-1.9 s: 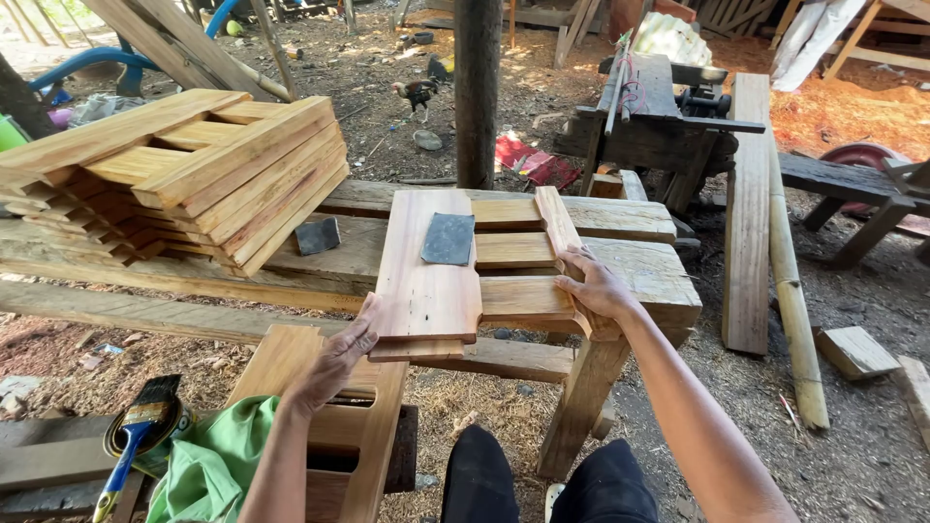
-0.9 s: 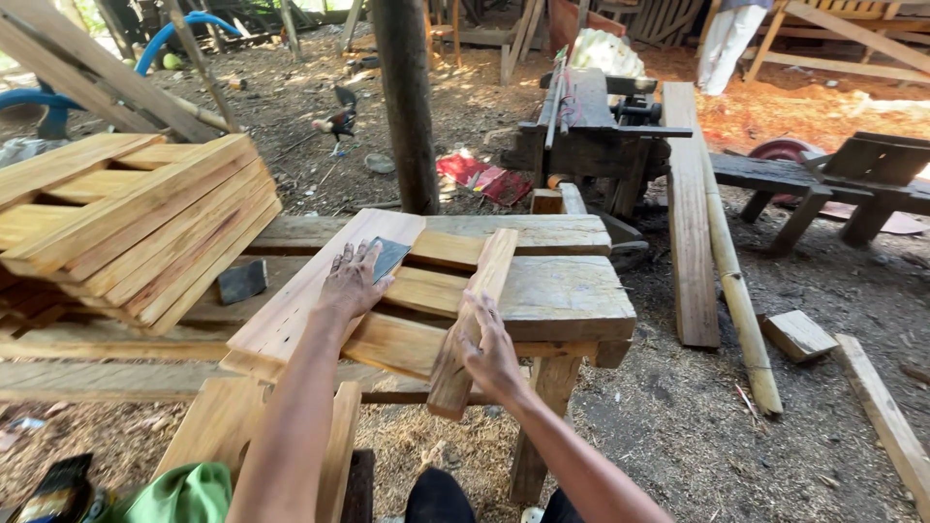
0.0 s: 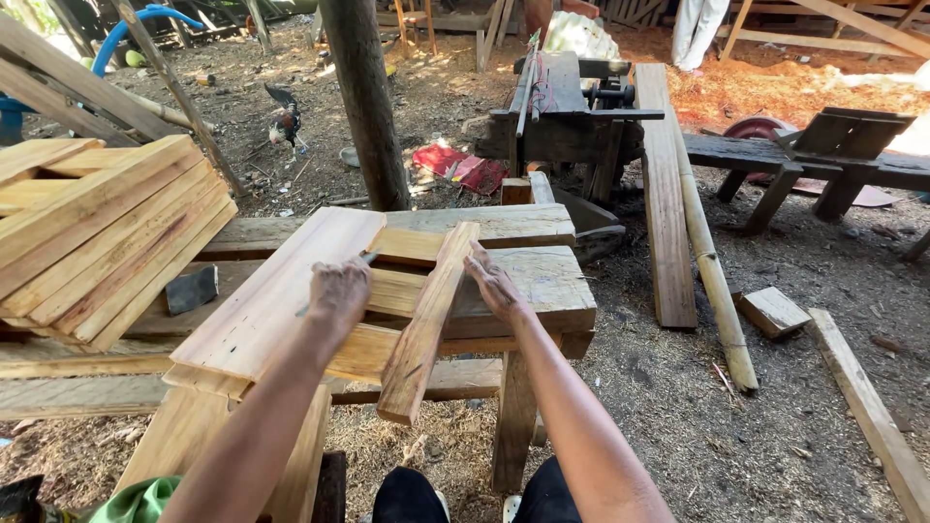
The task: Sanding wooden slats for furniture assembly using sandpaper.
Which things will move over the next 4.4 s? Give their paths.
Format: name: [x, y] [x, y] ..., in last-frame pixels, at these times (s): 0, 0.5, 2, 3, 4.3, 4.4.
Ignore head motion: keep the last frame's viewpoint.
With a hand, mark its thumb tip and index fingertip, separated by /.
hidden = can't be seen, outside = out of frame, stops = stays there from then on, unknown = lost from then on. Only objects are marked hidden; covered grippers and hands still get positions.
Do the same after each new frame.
slatted wooden panel: [353, 293] [345, 292] [332, 299] [350, 289] stops
gray sandpaper piece: [337, 283] [376, 356] [407, 341] [395, 363] [481, 265] [492, 252]
left hand: [355, 275]/[347, 277] [409, 354]/[399, 335] [424, 364]/[426, 322] [421, 359]/[425, 317] [496, 279]/[482, 249] [499, 261]/[496, 235]
right hand: [461, 259]/[473, 238] [470, 261]/[475, 239] [485, 247]/[474, 213] [500, 262]/[509, 227] [523, 266]/[525, 210] [521, 265]/[526, 210]

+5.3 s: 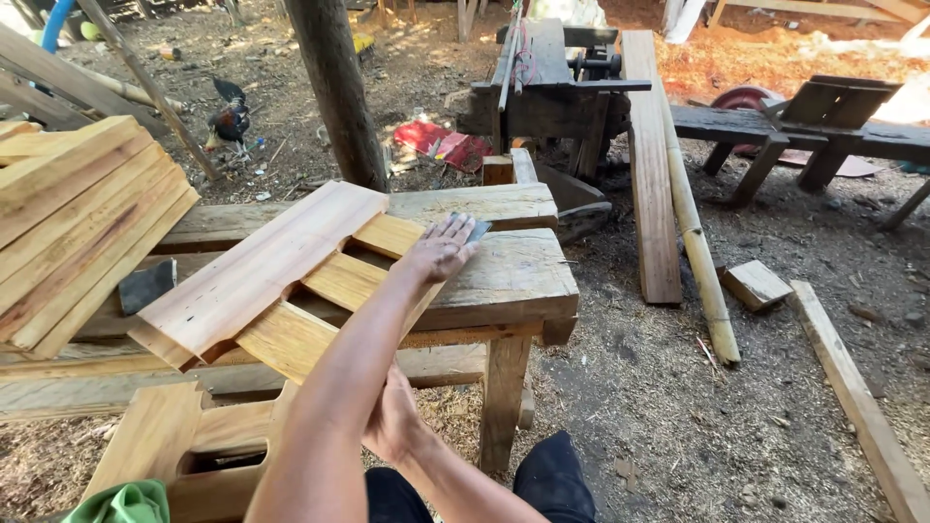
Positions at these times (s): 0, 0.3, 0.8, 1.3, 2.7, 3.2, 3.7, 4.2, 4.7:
slatted wooden panel: [312, 279] [315, 281] [303, 284] [300, 291] [298, 286] [299, 283] [293, 285] stops
gray sandpaper piece: [458, 238] [405, 317] [436, 289] [444, 231] [409, 309] [432, 249] [436, 219] [400, 343] [432, 213]
left hand: [477, 244]/[471, 218] [419, 337]/[416, 293] [455, 306]/[439, 263] [471, 244]/[443, 209] [438, 349]/[408, 287] [462, 271]/[432, 228] [469, 232]/[435, 197] [426, 389]/[398, 320] [464, 222]/[432, 194]
right hand: [385, 345]/[347, 349] [405, 327]/[367, 312] [414, 326]/[384, 308] [420, 320]/[393, 311] [413, 334]/[386, 324] [418, 310]/[388, 322] [418, 317]/[387, 317] [427, 341]/[381, 331] [418, 315]/[390, 320]

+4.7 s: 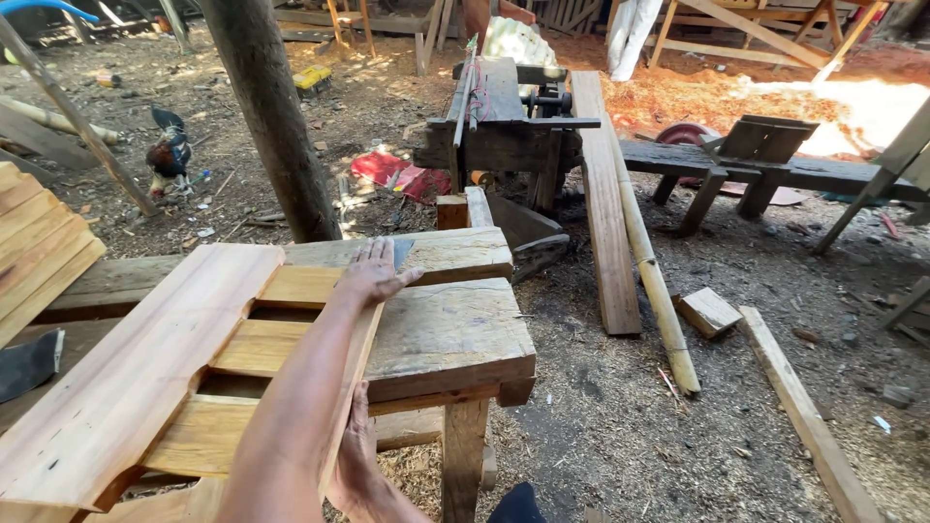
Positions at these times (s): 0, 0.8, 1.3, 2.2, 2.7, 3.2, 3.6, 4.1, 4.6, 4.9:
gray sandpaper piece: [387, 257] [347, 403] [395, 250] [353, 359] [382, 244] [349, 367] [354, 372] [389, 250] [339, 402] [327, 454]
left hand: [422, 268]/[387, 236] [374, 454]/[345, 373] [430, 259]/[395, 230] [386, 391]/[353, 329] [419, 251]/[384, 223] [380, 403]/[349, 340] [382, 407]/[351, 346] [421, 257]/[387, 228] [373, 447]/[342, 367] [364, 505]/[324, 419]
right hand: [369, 381]/[338, 383] [377, 398]/[334, 381] [373, 380]/[340, 376] [370, 375]/[320, 372] [365, 385]/[333, 380] [368, 379]/[336, 365] [373, 383]/[345, 367] [367, 382]/[349, 372] [365, 386]/[339, 370] [369, 381]/[336, 371]

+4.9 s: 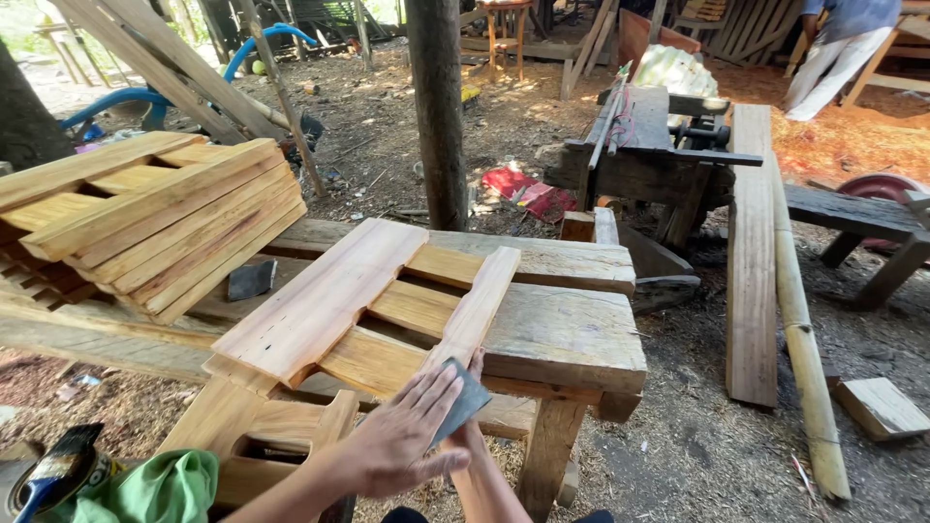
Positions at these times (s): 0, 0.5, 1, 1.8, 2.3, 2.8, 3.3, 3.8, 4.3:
gray sandpaper piece: [448, 404] [511, 263] [501, 283] [478, 334] [439, 404] [429, 430] [435, 416] [470, 320] [440, 388]
left hand: [467, 458]/[453, 372] [544, 277]/[516, 242] [531, 300]/[507, 261] [513, 368]/[488, 315] [479, 449]/[447, 372] [471, 488]/[438, 396] [478, 469]/[438, 383] [508, 344]/[474, 292] [477, 441]/[445, 361]
right hand: [482, 361]/[453, 349] [478, 351]/[459, 341] [482, 348]/[456, 339] [495, 359]/[466, 331] [508, 381]/[470, 330] [487, 346]/[452, 334] [481, 349]/[447, 339] [478, 347]/[460, 338] [484, 352]/[447, 338]

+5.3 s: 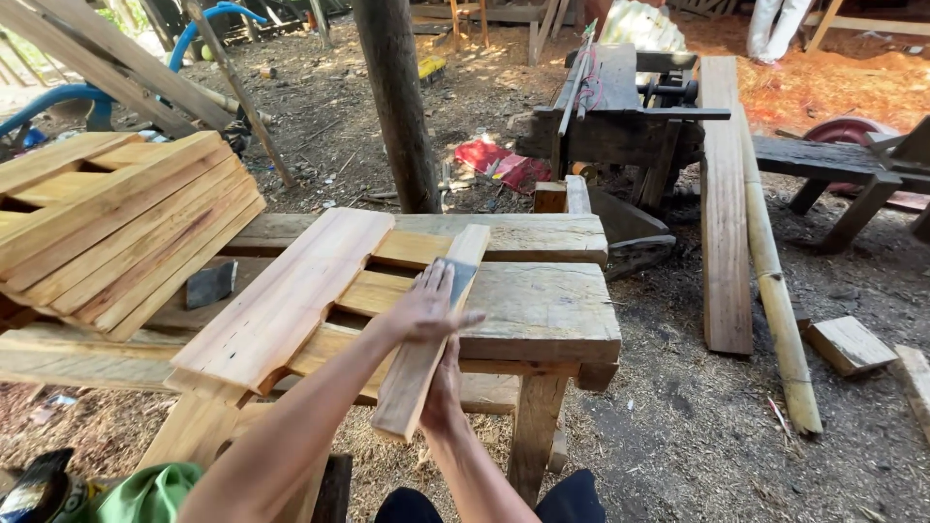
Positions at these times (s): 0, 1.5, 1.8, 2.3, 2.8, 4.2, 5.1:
gray sandpaper piece: [445, 286] [465, 253] [419, 393] [440, 307] [430, 308] [418, 353] [384, 402]
left hand: [485, 312]/[446, 260] [495, 279]/[467, 237] [445, 454]/[426, 372] [475, 330]/[437, 283] [480, 323]/[441, 276] [443, 370]/[421, 325] [426, 400]/[413, 357]

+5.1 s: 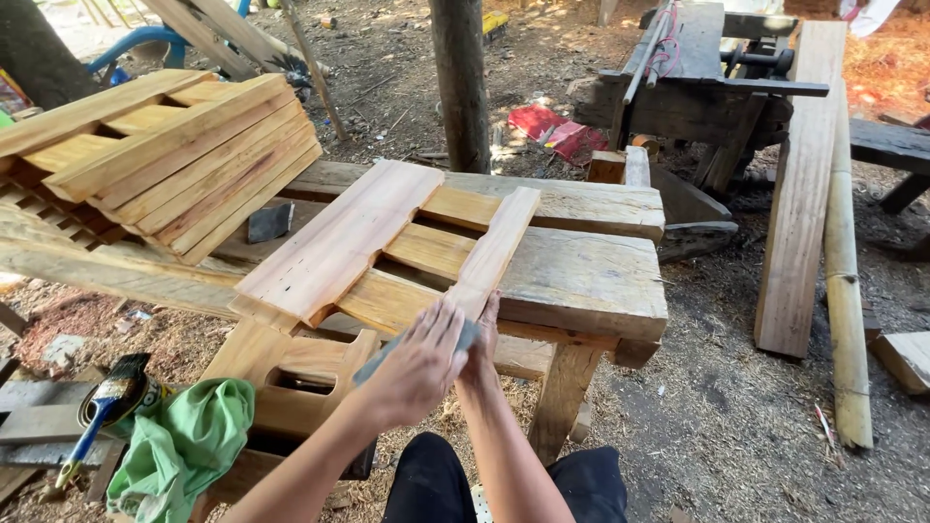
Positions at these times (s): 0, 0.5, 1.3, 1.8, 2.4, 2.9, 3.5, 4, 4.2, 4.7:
slatted wooden panel: [385, 247] [387, 246] [392, 245] [396, 240] [384, 255] [388, 258] [407, 256] [411, 250] [408, 244] [407, 238]
gray sandpaper piece: [421, 347] [453, 293] [498, 240] [511, 214] [415, 361] [402, 373] [321, 433] [285, 445] [288, 432] [338, 314]
left hand: [461, 349]/[451, 309] [493, 300]/[484, 263] [545, 245]/[529, 213] [557, 211]/[534, 184] [458, 383]/[451, 322] [410, 393]/[436, 339] [313, 463]/[328, 402] [284, 469]/[281, 420] [284, 439]/[284, 402] [372, 329]/[375, 298]
right hand: [503, 299]/[465, 293] [497, 305]/[471, 290] [501, 298]/[467, 282] [505, 291]/[476, 280] [499, 299]/[480, 313] [448, 256]/[482, 225] [495, 201]/[515, 180] [513, 201]/[523, 191] [522, 210]/[538, 201] [524, 214]/[543, 211]

